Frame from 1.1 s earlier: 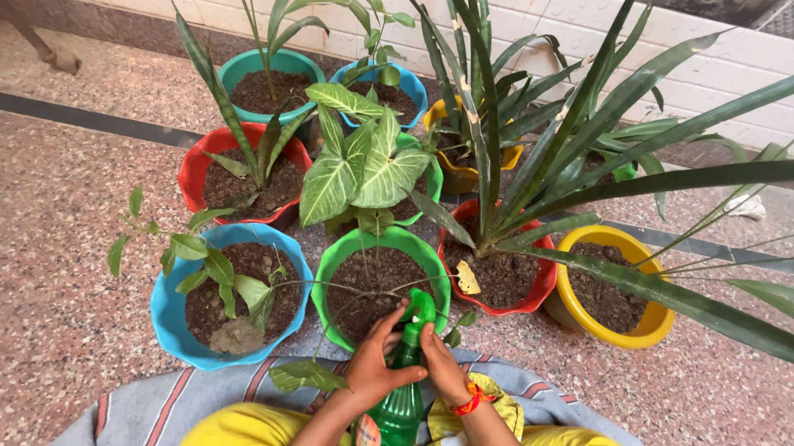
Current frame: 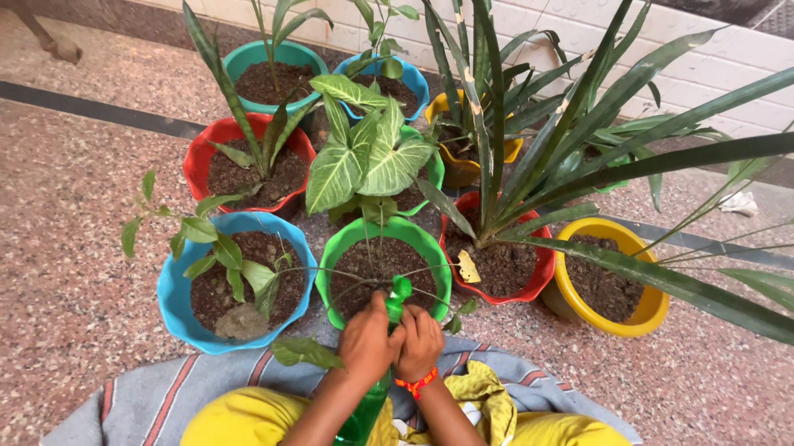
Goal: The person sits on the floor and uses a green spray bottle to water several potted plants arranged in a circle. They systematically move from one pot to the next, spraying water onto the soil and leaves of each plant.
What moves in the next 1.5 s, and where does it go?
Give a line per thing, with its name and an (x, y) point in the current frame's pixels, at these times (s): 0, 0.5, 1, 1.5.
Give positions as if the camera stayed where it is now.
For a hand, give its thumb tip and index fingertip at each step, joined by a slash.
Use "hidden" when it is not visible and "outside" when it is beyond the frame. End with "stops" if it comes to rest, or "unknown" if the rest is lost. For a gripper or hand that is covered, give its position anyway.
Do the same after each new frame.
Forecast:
green spray bottle: (375, 378) (368, 380) (371, 386) (235, 358)
left hand: (402, 326)/(384, 301) (396, 329)/(384, 306) (405, 344)/(391, 298) (284, 293)/(249, 257)

